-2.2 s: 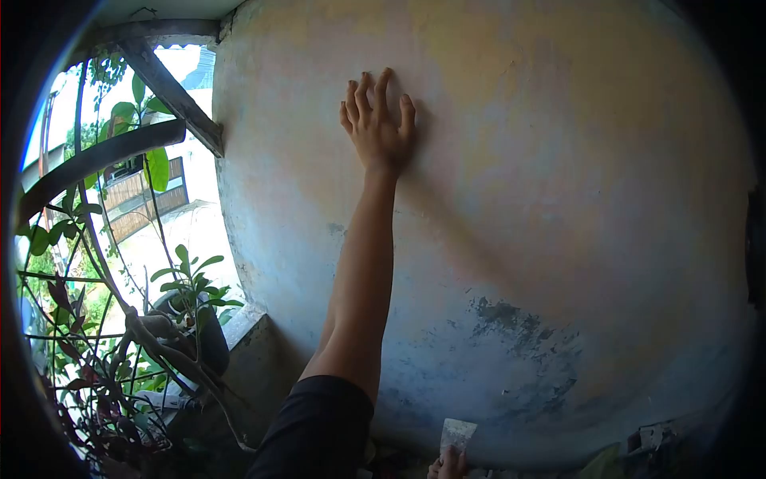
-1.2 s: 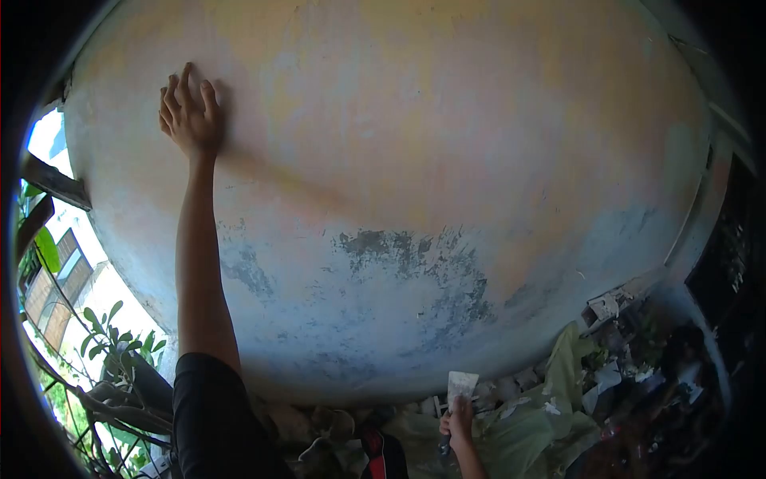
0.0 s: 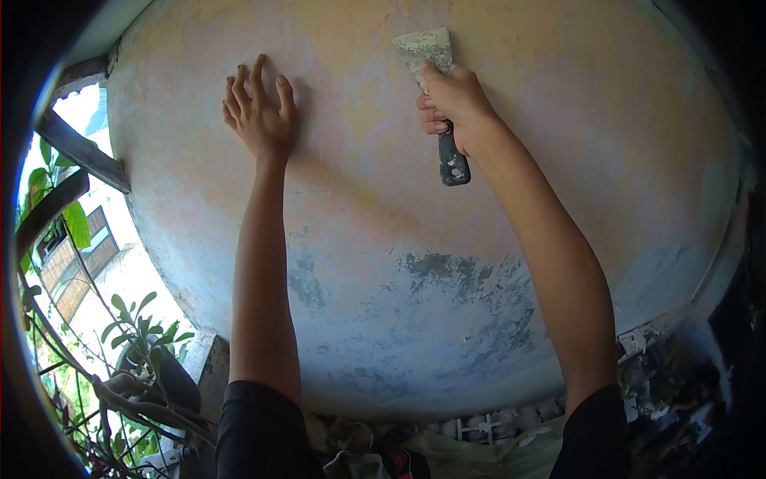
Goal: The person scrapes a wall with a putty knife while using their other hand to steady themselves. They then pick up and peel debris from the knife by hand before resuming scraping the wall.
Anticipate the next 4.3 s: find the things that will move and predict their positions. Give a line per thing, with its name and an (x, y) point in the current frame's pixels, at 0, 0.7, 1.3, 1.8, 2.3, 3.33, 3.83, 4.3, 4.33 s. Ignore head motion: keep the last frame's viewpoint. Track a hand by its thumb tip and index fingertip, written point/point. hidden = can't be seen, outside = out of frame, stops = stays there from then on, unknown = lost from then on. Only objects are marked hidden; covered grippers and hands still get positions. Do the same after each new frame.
putty knife with black handle: (436, 89) (419, 35) (443, 52) (424, 44) (428, 46) (427, 28) (533, 417) hidden hidden
right hand: (421, 65)/(436, 82) (381, 11)/(392, 28) (421, 30)/(437, 42) (410, 27)/(418, 39) (406, 27)/(420, 40) (409, 14)/(425, 27) (531, 411)/(527, 423) outside outside

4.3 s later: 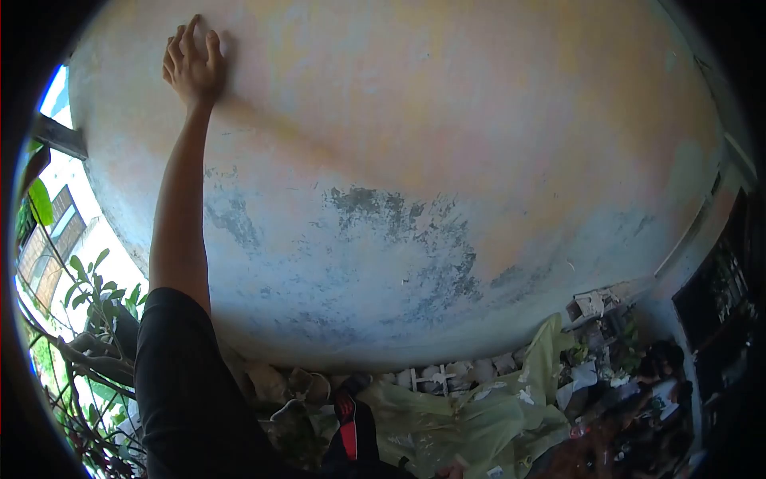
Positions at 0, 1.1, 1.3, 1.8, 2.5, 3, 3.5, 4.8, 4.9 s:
putty knife with black handle: hidden (448, 463) (449, 472) (450, 473) (505, 342) (489, 216) (427, 205) (402, 193) (403, 186)
right hand: (451, 458)/(445, 466) (444, 459)/(443, 461) (452, 465)/(449, 468) (447, 469)/(442, 472) (509, 335)/(496, 342) (494, 205)/(480, 227) (418, 197)/(418, 222) (396, 180)/(388, 196) (397, 178)/(390, 191)

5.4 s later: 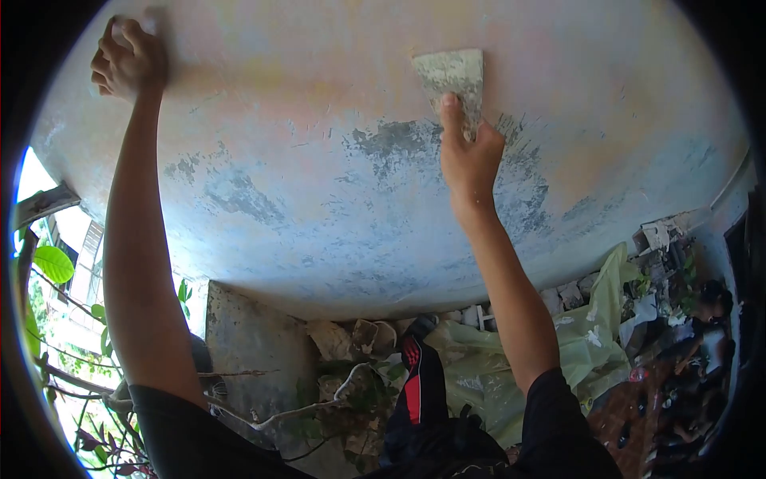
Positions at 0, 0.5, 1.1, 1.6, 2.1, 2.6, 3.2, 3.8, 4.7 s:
putty knife with black handle: (457, 111) (452, 113) (459, 114) (460, 120) (445, 146) (540, 421) (490, 327) (263, 94) (283, 52)
right hand: (448, 99)/(441, 113) (438, 95)/(433, 111) (448, 99)/(446, 111) (450, 104)/(445, 116) (438, 140)/(430, 158) (540, 413)/(536, 414) (494, 343)/(480, 334) (527, 374)/(515, 379) (269, 14)/(307, 42)

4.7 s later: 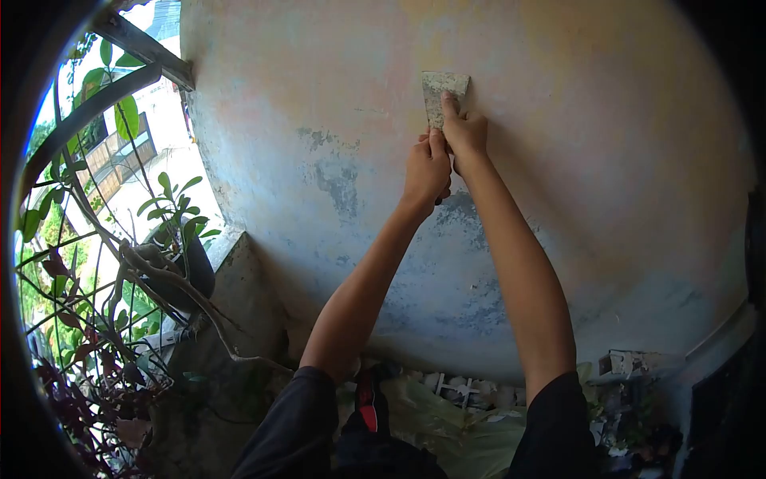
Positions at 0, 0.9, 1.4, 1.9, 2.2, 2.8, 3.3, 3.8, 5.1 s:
putty knife with black handle: (442, 122) (452, 118) (451, 112) (452, 92) (454, 96) (452, 93) (454, 74) (453, 96) (521, 182)
left hand: (437, 131)/(448, 157) (446, 123)/(459, 149) (447, 118)/(458, 142) (447, 98)/(458, 125) (450, 101)/(461, 128) (448, 95)/(460, 123) (449, 79)/(461, 106) (446, 99)/(457, 130) (521, 172)/(530, 180)
right hand: (443, 94)/(448, 120) (457, 89)/(453, 103) (458, 79)/(454, 92) (458, 64)/(455, 79) (463, 66)/(460, 82) (462, 64)/(457, 81) (463, 45)/(458, 64) (463, 68)/(457, 86) (516, 241)/(535, 211)

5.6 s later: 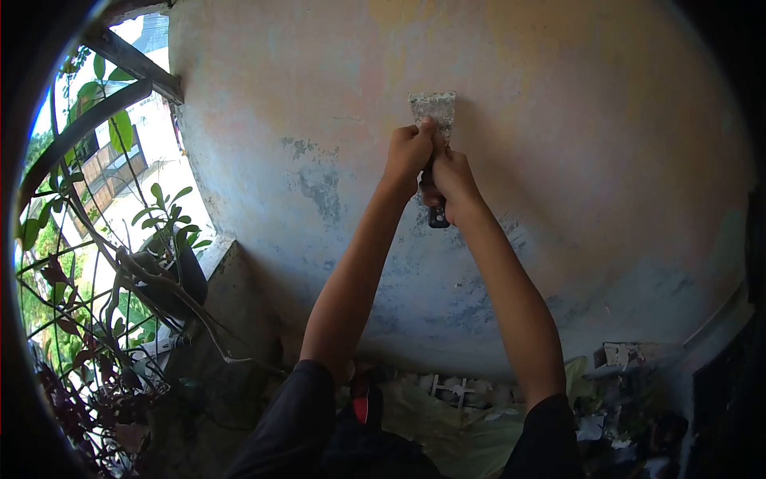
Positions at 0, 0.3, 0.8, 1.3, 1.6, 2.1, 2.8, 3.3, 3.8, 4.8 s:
putty knife with black handle: (434, 146) (433, 121) (457, 67) (458, 49) (456, 31) (458, 27) (444, 8) (460, 47) (451, 24) (442, 3)
left hand: (431, 120)/(438, 142) (423, 88)/(427, 117) (443, 32)/(443, 57) (440, 19)/(436, 36) (443, 2)/(440, 12) outside/(430, 12) outside (435, 17)/(436, 39) outside/(430, 16) outside
right hand: (436, 134)/(425, 163) (436, 112)/(422, 133) (454, 47)/(450, 70) (447, 36)/(450, 50) (440, 17)/(446, 23) (441, 9)/(449, 23) outside/(436, 3) (454, 29)/(447, 50) (445, 10)/(446, 24) outside

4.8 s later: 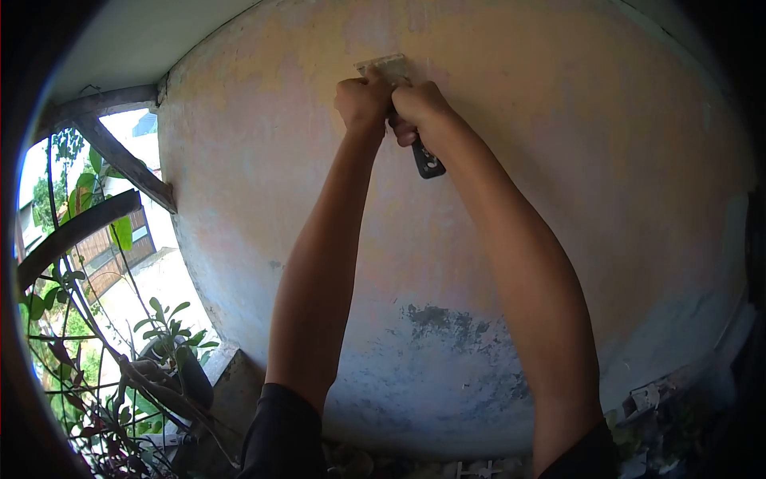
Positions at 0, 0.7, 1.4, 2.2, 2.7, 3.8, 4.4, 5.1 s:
putty knife with black handle: (401, 105) (408, 110) (413, 115) (452, 125) (445, 97) (496, 351) outside outside
left hand: (377, 72)/(380, 96) (383, 79)/(382, 102) (383, 66)/(391, 94) (434, 80)/(447, 98) (439, 64)/(435, 80) (495, 315)/(491, 343) (338, 451)/(342, 446) (332, 455)/(338, 460)
right hand: (396, 85)/(396, 101) (400, 100)/(403, 104) (412, 90)/(412, 114) (446, 110)/(442, 117) (434, 86)/(432, 87) (509, 343)/(487, 358) unknown

